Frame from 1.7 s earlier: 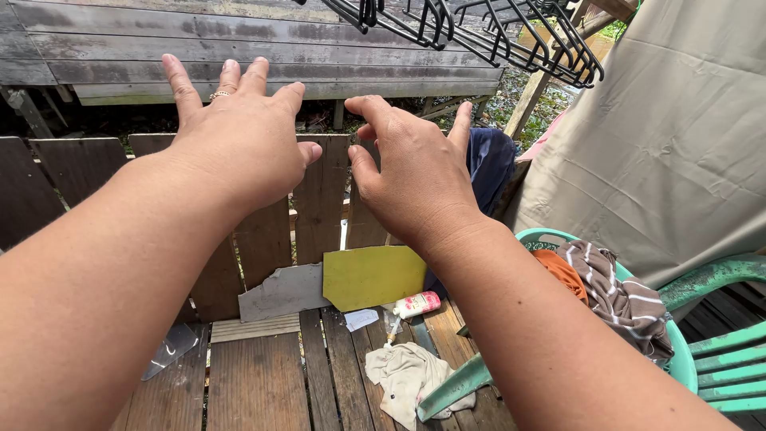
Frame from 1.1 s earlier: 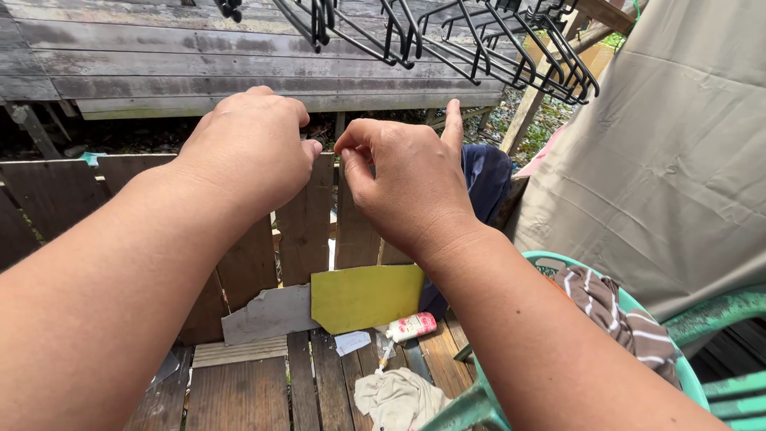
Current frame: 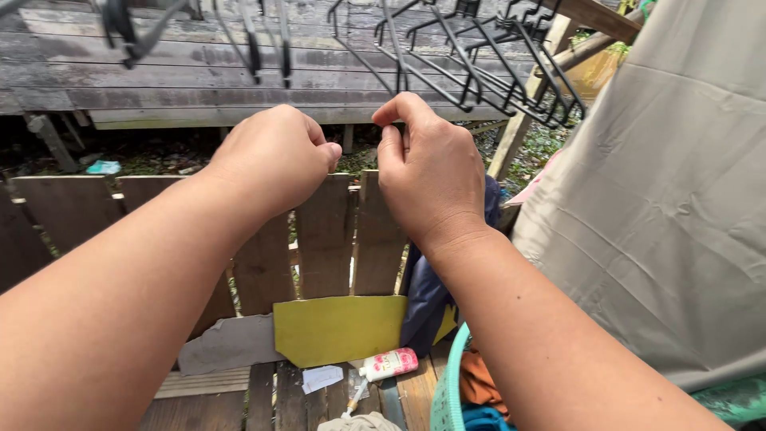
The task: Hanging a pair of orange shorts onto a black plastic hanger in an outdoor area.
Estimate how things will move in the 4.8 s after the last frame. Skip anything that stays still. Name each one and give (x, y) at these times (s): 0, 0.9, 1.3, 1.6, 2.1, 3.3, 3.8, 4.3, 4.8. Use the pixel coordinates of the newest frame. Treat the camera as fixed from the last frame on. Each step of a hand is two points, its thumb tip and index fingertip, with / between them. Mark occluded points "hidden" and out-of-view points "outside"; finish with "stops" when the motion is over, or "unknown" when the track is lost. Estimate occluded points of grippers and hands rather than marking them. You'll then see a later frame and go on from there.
bunch of black plastic hangers: (479, 60) (479, 60) (479, 60) (487, 66) (477, 66) (416, 52) (393, 43) (329, 25) (156, 19)
left hand: (334, 154)/(318, 161) (436, 116)/(424, 122) (487, 76)/(470, 92) (502, 70)/(479, 91) (499, 60)/(483, 78) (411, 52)/(411, 81) (414, 41)/(416, 75) (351, 28)/(354, 68) (173, 7)/(185, 46)
right hand: (386, 129)/(382, 125) (476, 120)/(486, 89) (563, 79)/(649, 40) (583, 82)/(616, 102) (515, 91)/(505, 79) (460, 67)/(446, 63) (420, 53)/(410, 74) (350, 34)/(341, 60) (188, 22)/(207, 56)

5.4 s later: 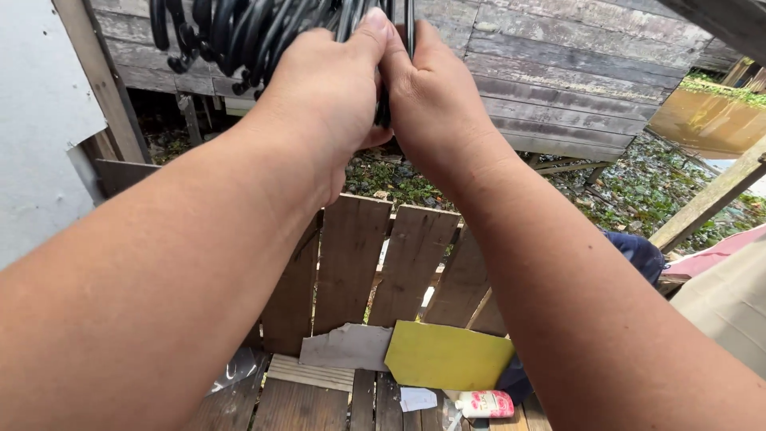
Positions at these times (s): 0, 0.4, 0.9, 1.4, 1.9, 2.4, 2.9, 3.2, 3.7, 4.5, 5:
bunch of black plastic hangers: (275, 34) (203, 49) outside outside outside outside outside outside hidden hidden hidden
left hand: (377, 17)/(386, 57) (317, 2)/(339, 32) outside outside outside outside outside outside (151, 196)/(176, 216) outside outside
right hand: (382, 27)/(384, 55) (324, 19)/(310, 52) outside outside outside outside outside outside (152, 105)/(198, 104) (589, 384)/(541, 395) (658, 398)/(612, 411)

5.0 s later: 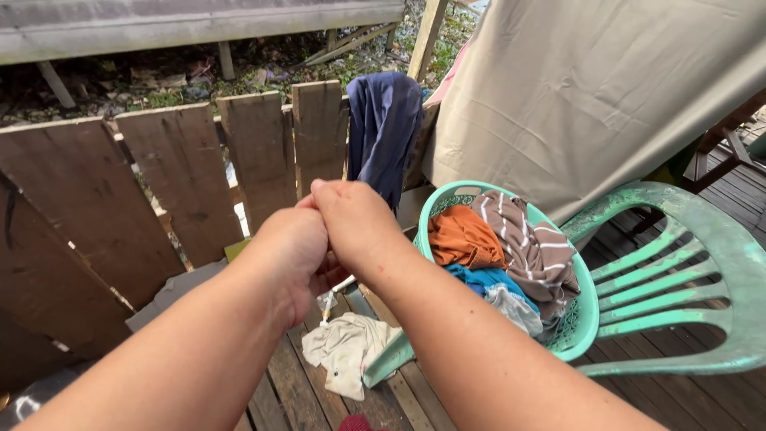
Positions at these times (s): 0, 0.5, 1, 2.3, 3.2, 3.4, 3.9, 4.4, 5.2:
orange shorts: (464, 237) (464, 237) (445, 225) (391, 153) outside outside outside outside hidden
left hand: (338, 211)/(351, 202) (407, 206)/(421, 210) (423, 217)/(431, 218) (375, 116)/(401, 122) outside outside outside outside unknown
right hand: (318, 179)/(301, 210) (393, 194)/(393, 213) (435, 254)/(442, 255) (395, 103)/(399, 129) (85, 133)/(107, 146) outside outside outside unknown

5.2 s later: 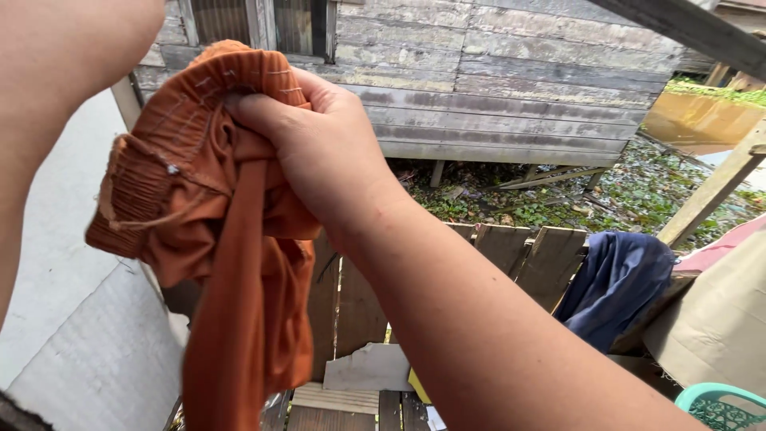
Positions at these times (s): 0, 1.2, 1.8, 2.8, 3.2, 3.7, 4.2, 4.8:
orange shorts: (227, 215) (207, 160) (374, 352) (410, 349) (417, 365) (363, 400) (227, 405) (219, 405)
black plastic hanger: hidden hidden (358, 234) (344, 245) (330, 234) (262, 289) (182, 268) (107, 269)
right hand: (241, 104)/(227, 93) (209, 12)/(189, 2) (370, 290)/(355, 281) (462, 297)/(464, 285) (479, 336)/(440, 276) (414, 354)/(362, 334) (314, 400)/(284, 390) (308, 389)/(270, 364)

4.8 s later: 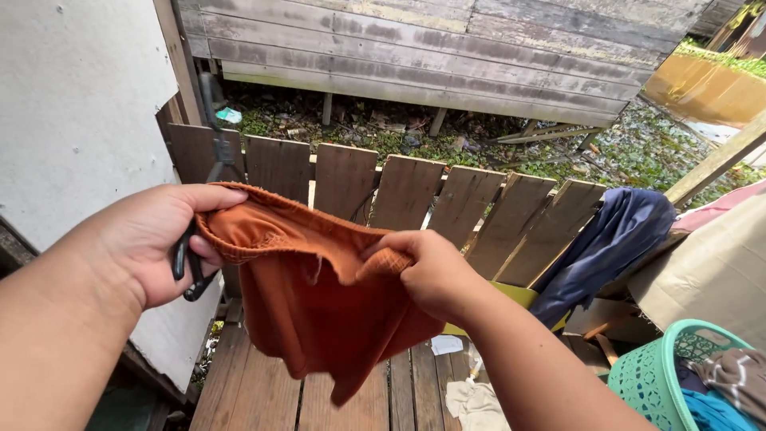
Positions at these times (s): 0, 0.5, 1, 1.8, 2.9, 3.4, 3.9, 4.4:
orange shorts: (329, 293) (322, 306) (343, 296) (376, 260) (370, 259) (384, 253) (373, 258) (354, 246)
black plastic hanger: (220, 168) (216, 172) (253, 174) (322, 213) (336, 208) (329, 145) (338, 168) (291, 168)
left hand: (234, 195)/(245, 200) (235, 193)/(240, 200) (266, 196)/(273, 205) (315, 270)/(310, 270) (322, 286)/(324, 274) (340, 208)/(348, 196) (353, 238)/(354, 230) (310, 216)/(315, 223)
right hand: (405, 283)/(365, 264) (356, 302)/(360, 292) (408, 293)/(404, 284) (439, 245)/(447, 216) (387, 199)/(380, 183) (429, 242)/(443, 200) (387, 215)/(403, 181) (397, 244)/(401, 186)

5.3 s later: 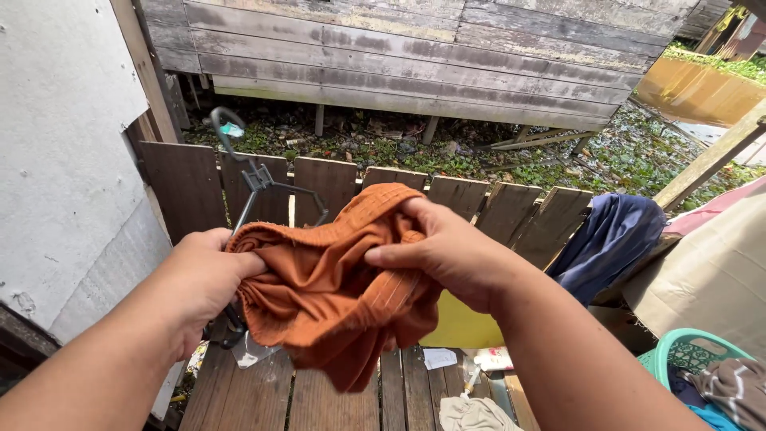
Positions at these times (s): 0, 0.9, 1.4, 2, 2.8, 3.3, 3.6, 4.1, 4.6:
orange shorts: (341, 281) (338, 301) (349, 251) (359, 258) (388, 291) (374, 258) (387, 231) (409, 246) (398, 239)
black plastic hanger: (257, 194) (322, 156) (292, 191) (273, 205) (347, 177) (284, 174) (235, 179) (312, 146) (364, 120)
left hand: (263, 258)/(270, 258) (312, 247)/(329, 227) (296, 264)/(295, 250) (287, 271)/(268, 264) (295, 207)/(320, 240) (256, 186)/(280, 196) (229, 185)/(242, 197) (274, 170)/(290, 191) (293, 143)/(350, 171)
right hand: (377, 246)/(367, 209) (349, 264)/(344, 240) (398, 206)/(392, 190) (392, 182)/(377, 153) (405, 181)/(392, 184) (375, 168)/(361, 163) (406, 156)/(393, 127) (433, 213)/(427, 146) (420, 194)/(423, 114)

